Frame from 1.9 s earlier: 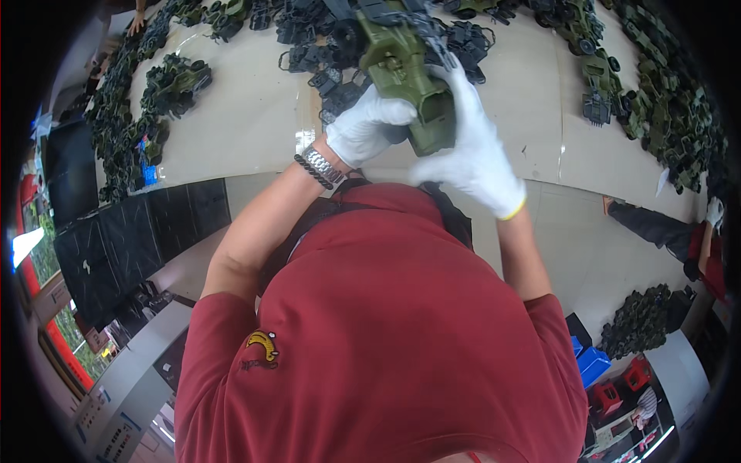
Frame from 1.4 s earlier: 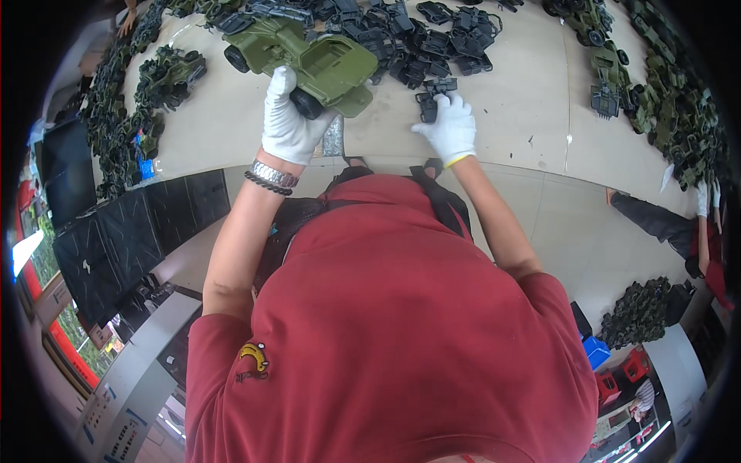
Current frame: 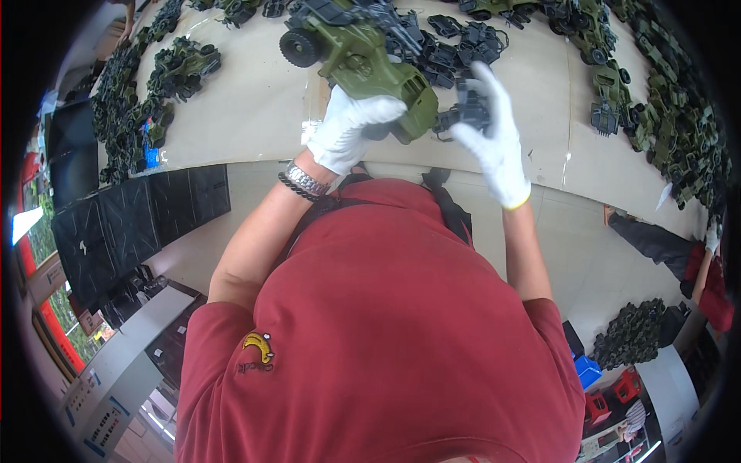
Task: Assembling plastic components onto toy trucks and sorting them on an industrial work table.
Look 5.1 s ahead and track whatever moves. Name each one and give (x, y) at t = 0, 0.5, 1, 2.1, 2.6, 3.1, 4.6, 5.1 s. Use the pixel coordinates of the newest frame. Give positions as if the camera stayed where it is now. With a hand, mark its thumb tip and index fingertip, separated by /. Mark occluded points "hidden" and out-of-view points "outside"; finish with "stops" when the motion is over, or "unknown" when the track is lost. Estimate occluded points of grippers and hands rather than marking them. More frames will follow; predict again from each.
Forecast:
green toy truck: (365, 64) (371, 60) (369, 59) (217, 75) (191, 53) stops
green toy truck: hidden hidden hidden outside outside outside (408, 45) (410, 56)
black plastic seat frame: (472, 104) (442, 111) (436, 118) hidden hidden hidden hidden hidden
black plastic seat frame: (446, 122) (446, 122) (446, 122) (446, 122) (446, 122) (446, 122) (460, 115) (486, 103)
left hand: (400, 104)/(396, 68) (424, 130)/(410, 92) (422, 130)/(399, 68) (205, 51)/(229, 46) (346, 73)/(346, 64) (501, 16)/(489, 15) (384, 25)/(401, 30) (386, 37)/(404, 43)
right hand: (448, 127)/(473, 72) (424, 147)/(443, 78) (421, 152)/(430, 86) (481, 14)/outside (520, 10)/outside (505, 21)/(508, 12) (453, 126)/(456, 102) (483, 120)/(491, 107)

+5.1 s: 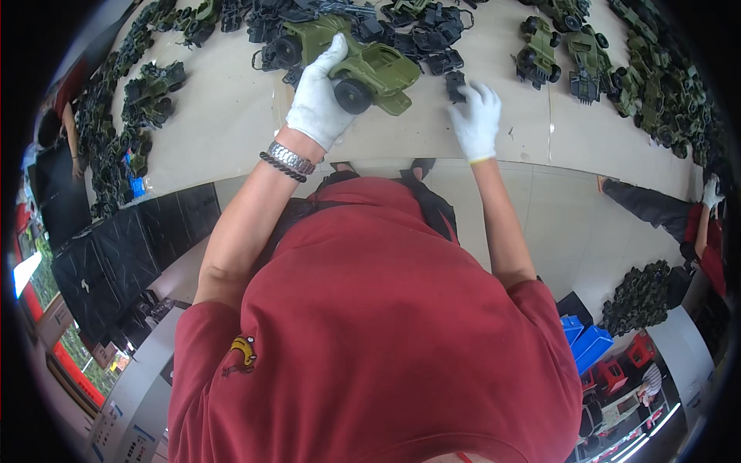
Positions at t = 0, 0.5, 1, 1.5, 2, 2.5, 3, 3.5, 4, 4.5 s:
green toy truck: (347, 60) (360, 64) (369, 47) (382, 43) (372, 67) (223, 45) (136, 110) hidden hidden hidden
green toy truck: (537, 52) (537, 52) (537, 52) (537, 52) (537, 52) (541, 43) (523, 51) (311, 70) (265, 88) (282, 84)
black plastic seat frame: (456, 87) (472, 105) (461, 85) (437, 99) hidden hidden hidden hidden hidden hidden
black plastic seat frame: hidden hidden hidden hidden hidden hidden hidden hidden (463, 66) (465, 92)
left hand: (336, 37)/(357, 40) (343, 42)/(364, 44) (392, 47)/(390, 39) (414, 55)/(410, 39) (351, 62)/(389, 63) (189, 57)/(229, 42) (343, 40)/(345, 25) (319, 72)/(349, 65) (268, 71)/(292, 68) (290, 64)/(311, 63)
right hand: (456, 104)/(463, 90) (478, 96)/(490, 82) (437, 105)/(459, 57) (419, 122)/(437, 62) (361, 118)/(404, 48) (508, 57)/(550, 39) (560, 55)/(553, 50) (462, 8)/(466, 2) (457, 68)/(476, 66) (457, 108)/(468, 77)

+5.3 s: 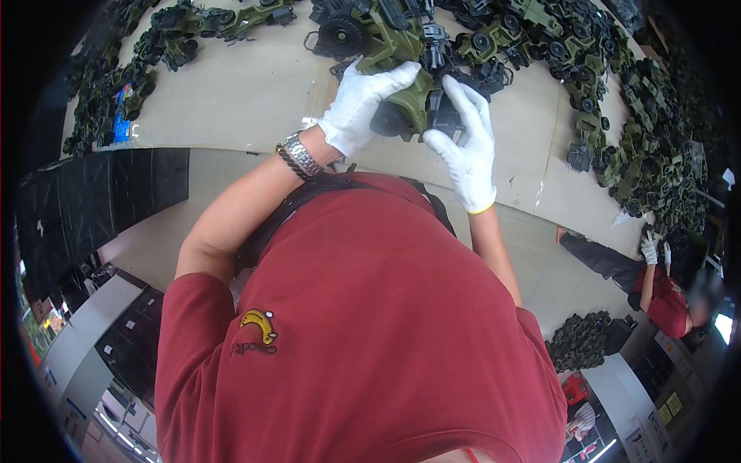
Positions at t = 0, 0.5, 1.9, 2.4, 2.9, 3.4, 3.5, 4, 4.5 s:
green toy truck: (388, 60) (388, 49) (256, 18) stops
green toy truck: (489, 42) (489, 42) (497, 47) (421, 75) (401, 96) (350, 65) (361, 73) (387, 71) (394, 51)
black plastic seat frame: hidden hidden hidden hidden (490, 91) (475, 92) (474, 96) (482, 135) (441, 98)
left hand: (413, 70)/(415, 61) (412, 66)/(411, 49) (387, 64)/(397, 15) (427, 76)/(439, 77) (351, 65)/(375, 76) (344, 89)/(356, 77) (354, 93)/(364, 79) (380, 72)/(393, 70) (413, 66)/(414, 56)
right hand: (421, 135)/(446, 80) (413, 136)/(433, 75) (522, 44)/(503, 44) (488, 80)/(498, 77) (456, 86)/(429, 75) (475, 102)/(488, 86) (470, 104)/(481, 87) (478, 144)/(488, 125) (425, 119)/(443, 75)

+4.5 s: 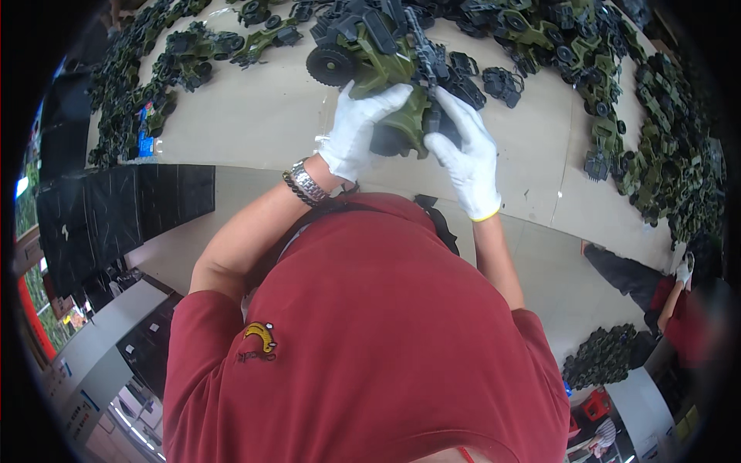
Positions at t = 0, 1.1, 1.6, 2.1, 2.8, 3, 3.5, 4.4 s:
green toy truck: (266, 42) (266, 42) (266, 42) (266, 42) (266, 42) (266, 42) (213, 40) hidden
green toy truck: (380, 79) (370, 78) (392, 80) (417, 82) (282, 100) (251, 91) (211, 71) (177, 69)
green toy truck: hidden hidden hidden hidden outside outside outside (222, 16)
black plastic seat frame: (438, 119) (443, 108) (468, 115) (479, 127) hidden hidden hidden hidden
left hand: (405, 90)/(408, 78) (411, 93)/(406, 71) (427, 97)/(419, 79) (468, 126)/(450, 91) (297, 92)/(326, 80) (261, 83)/(290, 77) (209, 64)/(224, 59) (261, 33)/(259, 21)
right hand: (423, 142)/(438, 95) (418, 143)/(436, 85) (446, 144)/(473, 91) (467, 154)/(480, 106) (296, 99)/(299, 67) (286, 59)/(290, 32) (229, 38)/(242, 26) outside/(238, 2)

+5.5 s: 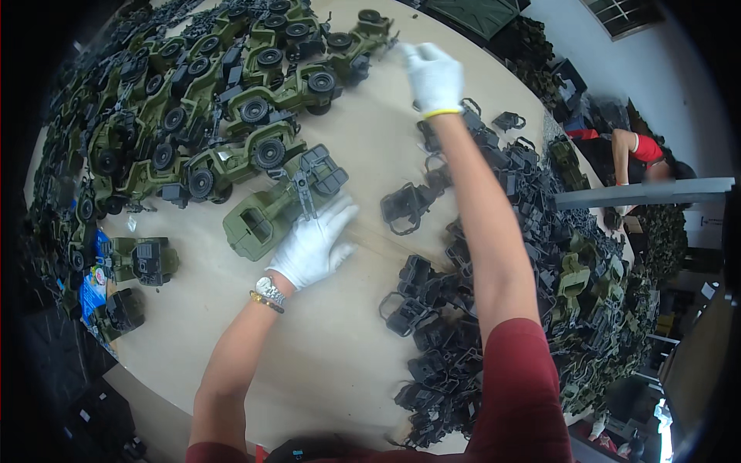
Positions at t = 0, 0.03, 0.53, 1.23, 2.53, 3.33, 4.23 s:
pile of black plastic parts: (475, 272) (475, 272) (467, 271) (455, 352) (529, 429) (488, 413) (505, 424)
left hand: (348, 246)/(350, 207) (348, 247)/(348, 207) (441, 163)/(427, 132) (481, 248)/(477, 230) (588, 389)/(589, 378) (448, 322)/(454, 294) (443, 395)/(437, 383)
right hand: (398, 52)/(406, 51) (412, 49)/(420, 52) (430, 139)/(432, 118) (486, 257)/(493, 241) outside (372, 438)/(373, 410) (455, 439)/(451, 436)

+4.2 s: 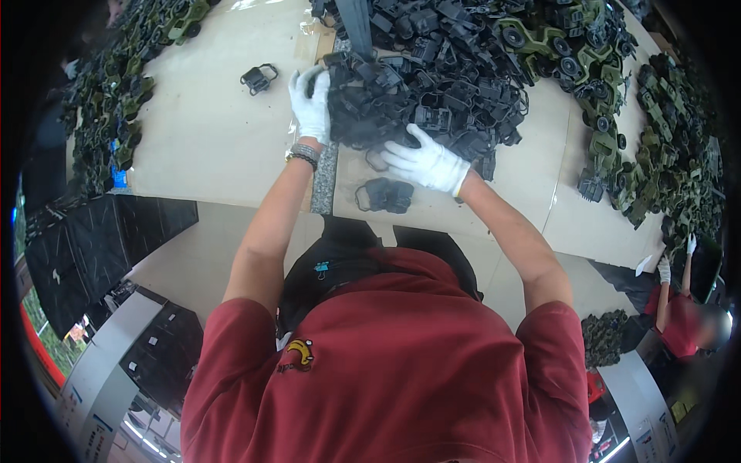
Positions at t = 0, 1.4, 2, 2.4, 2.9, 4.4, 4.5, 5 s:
green toy truck: hidden hidden (539, 45) (522, 33) (549, 52) (252, 128) (263, 126) (417, 124)
pile of black plastic parts: (423, 93) (452, 75) stops
black plastic seat frame: (258, 79) (261, 80) (352, 106) (372, 113) hidden hidden hidden hidden
black plastic seat frame: hidden hidden hidden hidden hidden (358, 154) (366, 158) (526, 205)
left hand: (327, 76)/(320, 69) (280, 85)/(250, 68) (344, 118)/(340, 82) (369, 134)/(366, 108) (436, 122)/(449, 60) (217, 124)/(269, 93) (223, 121)/(276, 94) (422, 110)/(444, 104)
right hand: (407, 173)/(398, 167) (397, 186)/(378, 174) (537, 27)/(544, 34) (532, 29)/(531, 35) (556, 57)/(547, 42) (365, 170)/(358, 153) (374, 178)/(363, 155) (531, 216)/(531, 212)

